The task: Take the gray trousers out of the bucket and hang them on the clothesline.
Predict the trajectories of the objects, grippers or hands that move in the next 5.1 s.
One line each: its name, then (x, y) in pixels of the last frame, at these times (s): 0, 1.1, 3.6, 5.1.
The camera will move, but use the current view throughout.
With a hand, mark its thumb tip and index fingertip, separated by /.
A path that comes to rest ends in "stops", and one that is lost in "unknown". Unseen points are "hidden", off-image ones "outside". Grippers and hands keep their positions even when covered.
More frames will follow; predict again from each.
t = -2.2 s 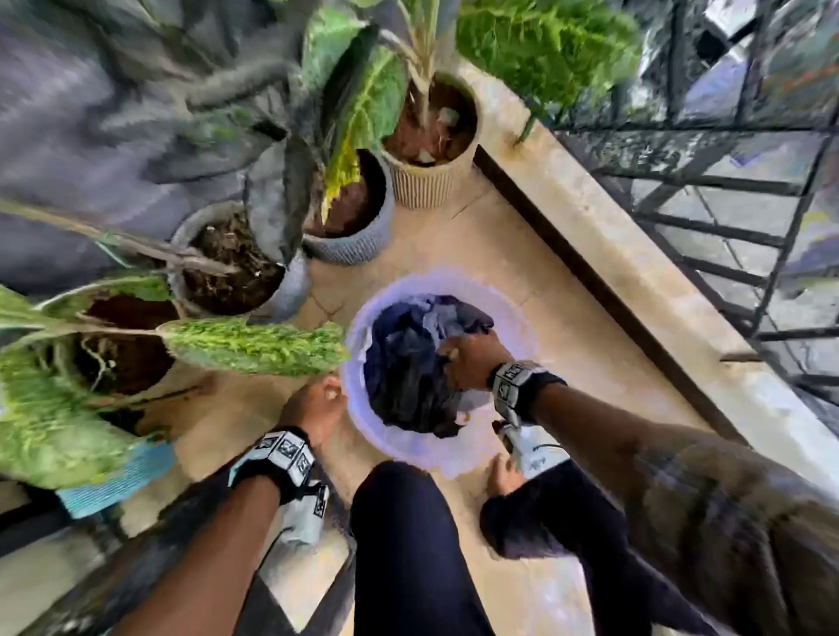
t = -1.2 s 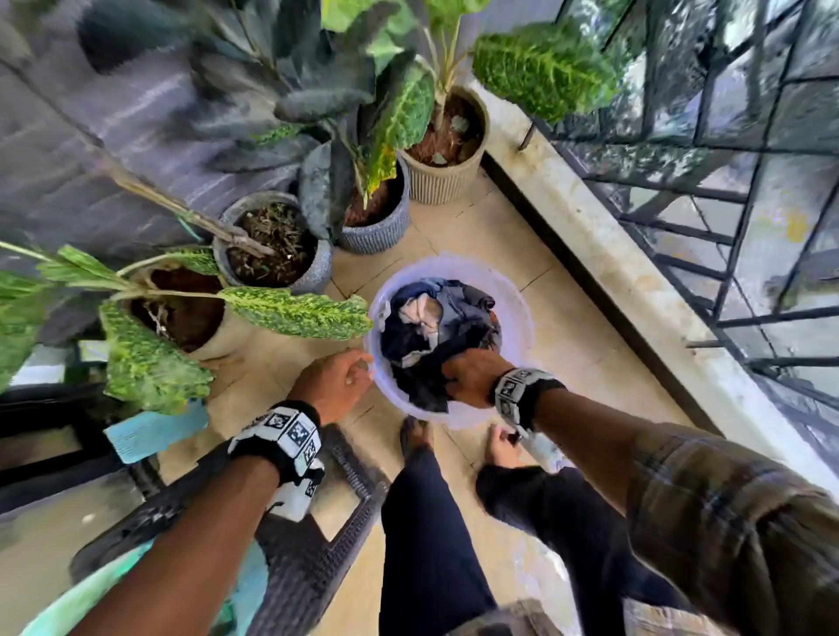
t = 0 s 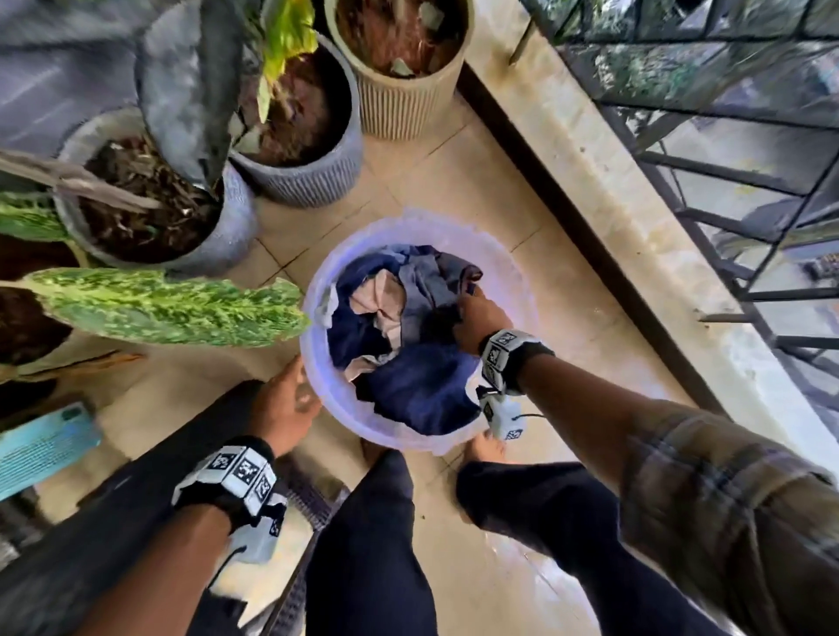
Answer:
gray trousers: (434, 291) (435, 293) (636, 530) hidden
right hand: (455, 326)/(460, 302) (446, 310)/(478, 280) (516, 481)/(499, 423) outside

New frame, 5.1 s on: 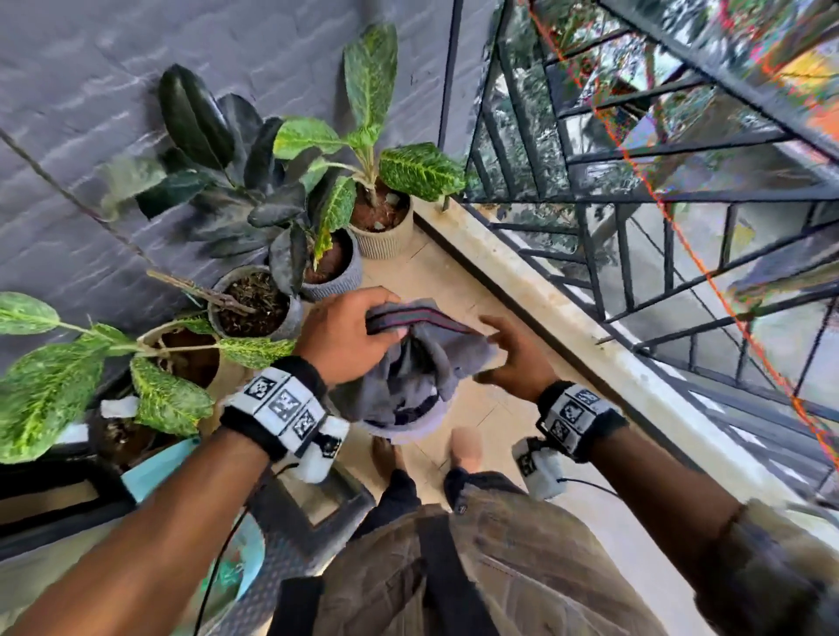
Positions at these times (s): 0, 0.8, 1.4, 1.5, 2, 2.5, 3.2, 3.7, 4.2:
gray trousers: (413, 361) (402, 319) (400, 359) (402, 355) (382, 300) (351, 250) (359, 269) (319, 95) (435, 290)
left hand: (402, 328)/(402, 311) (320, 343)/(308, 304) (418, 341)/(409, 268) (416, 336)/(417, 284) (344, 238)/(367, 211) (313, 198)/(341, 155) (232, 191)/(199, 129) outside (226, 188)/(180, 136)
right hand: (474, 380)/(480, 321) (487, 264)/(476, 235) (412, 334)/(403, 305) (412, 342)/(403, 309) (451, 317)/(457, 290) (431, 340)/(443, 276) (517, 247)/(518, 235) outside (682, 108)/(685, 143)

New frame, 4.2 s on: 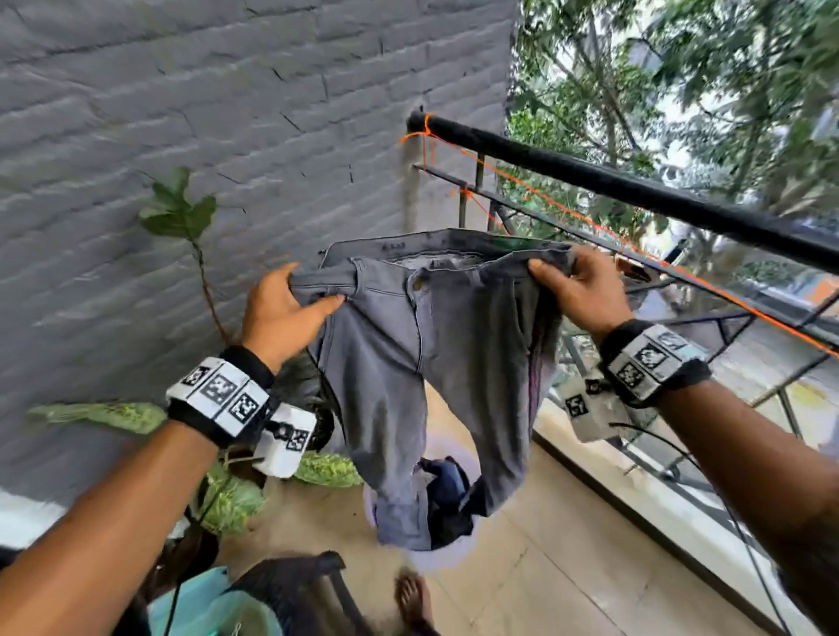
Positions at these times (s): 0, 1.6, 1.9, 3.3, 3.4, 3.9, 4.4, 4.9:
gray trousers: (430, 341) hidden hidden outside outside outside outside outside

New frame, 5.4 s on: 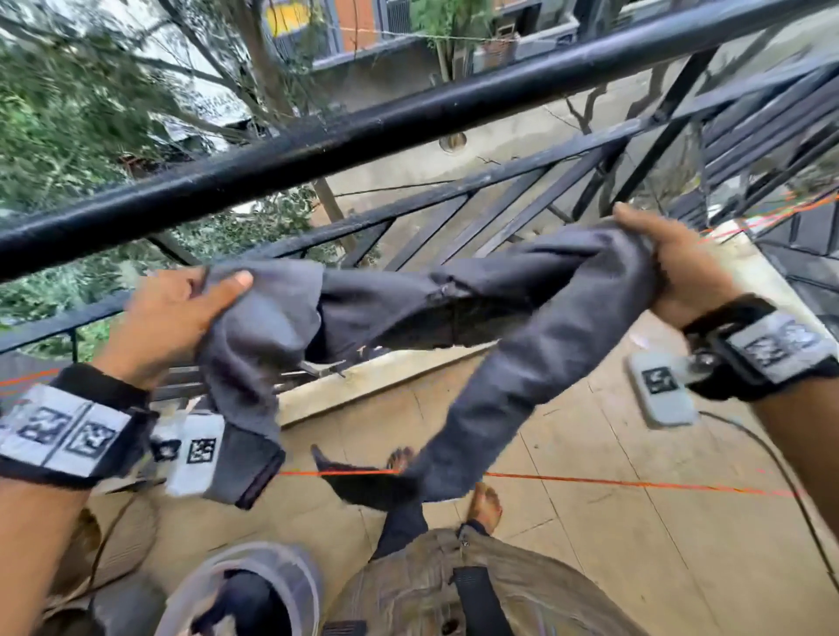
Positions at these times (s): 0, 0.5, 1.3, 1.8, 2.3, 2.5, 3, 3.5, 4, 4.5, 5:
gray trousers: (439, 312) (462, 310) (435, 330) (409, 333) (397, 326) (401, 315) (392, 322) (395, 346) (407, 346) (379, 366) (377, 340)
left hand: (243, 269)/(238, 303) (284, 318)/(289, 297) (326, 393)/(292, 388) (302, 371)/(314, 363) (327, 295)/(347, 280) (356, 310)/(374, 270) (302, 292)/(332, 273) (362, 376)/(354, 375) (322, 364)/(339, 354) (307, 349)/(322, 333) (271, 340)/(308, 307)
right hand: (615, 208)/(580, 232) (597, 261)/(601, 268) (354, 361)/(370, 355) (415, 331)/(403, 336) (447, 268)/(445, 258) (441, 292)/(444, 285) (401, 310)/(399, 299) (388, 311)/(393, 275) (409, 308)/(403, 311) (374, 355)/(362, 350) (357, 356)/(350, 345)

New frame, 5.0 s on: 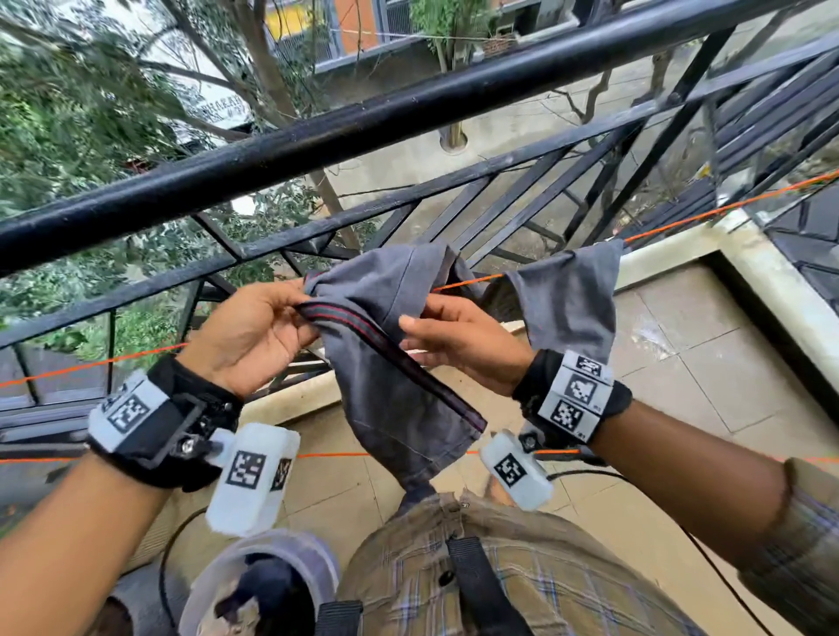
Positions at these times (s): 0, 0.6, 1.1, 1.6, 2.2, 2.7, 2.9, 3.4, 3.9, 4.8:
gray trousers: (413, 308) (432, 287) (448, 320) (428, 325) (468, 313) (520, 306) (550, 309) (621, 306) (607, 310) (613, 316)
left hand: (314, 307)/(347, 278) (321, 286)/(347, 265) (340, 347)/(347, 350) (315, 314)/(326, 315) (354, 341)/(356, 337) (485, 345)/(485, 341) (541, 352)/(531, 346) (581, 299)/(586, 296) (567, 293)/(557, 283) (603, 339)/(602, 334)
right hand: (397, 321)/(390, 311) (432, 194)/(422, 217) (455, 365)/(471, 371) (422, 293)/(442, 322) (494, 308)/(504, 320) (617, 320)/(626, 316) (607, 320)/(600, 336) (666, 277)/(657, 288) (652, 319)/(636, 313) (673, 320)/(645, 297)

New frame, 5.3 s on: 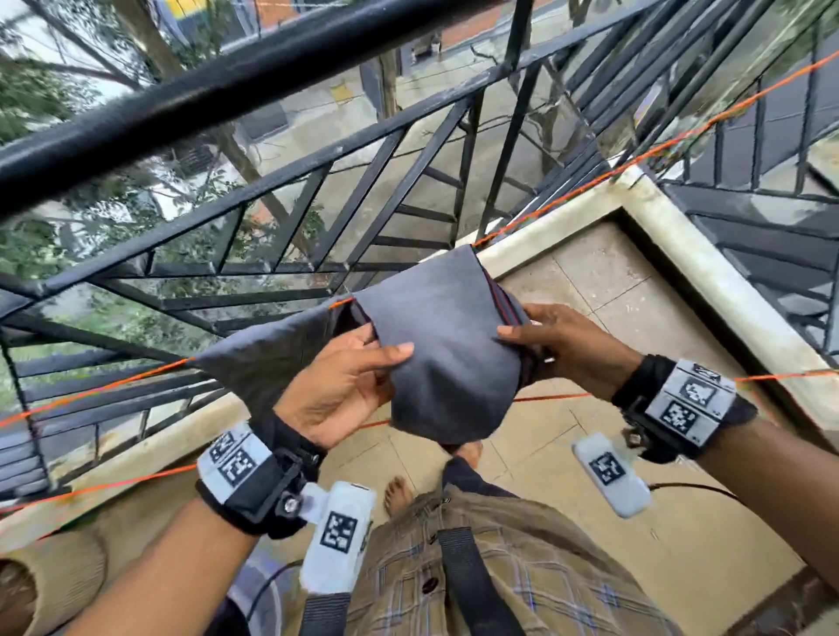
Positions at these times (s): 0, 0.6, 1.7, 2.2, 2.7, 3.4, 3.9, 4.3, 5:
gray trousers: (413, 334) (390, 391) (425, 281) (408, 300) (330, 309) (267, 307) (297, 346) (303, 317) (308, 314)
left hand: (411, 351)/(424, 320) (403, 387)/(398, 313) (412, 313)/(422, 291) (335, 321)/(339, 300) (215, 330)/(220, 322) (160, 307)/(171, 298) (223, 394)/(230, 392) (222, 342)/(225, 320) (214, 336)/(216, 341)
right hand: (495, 335)/(482, 318) (507, 334)/(496, 281) (483, 252)/(475, 229) (494, 300)/(490, 279) (348, 278)/(342, 271) (292, 274)/(294, 273) (333, 355)/(335, 351) (319, 299)/(314, 302) (332, 297)/(327, 294)

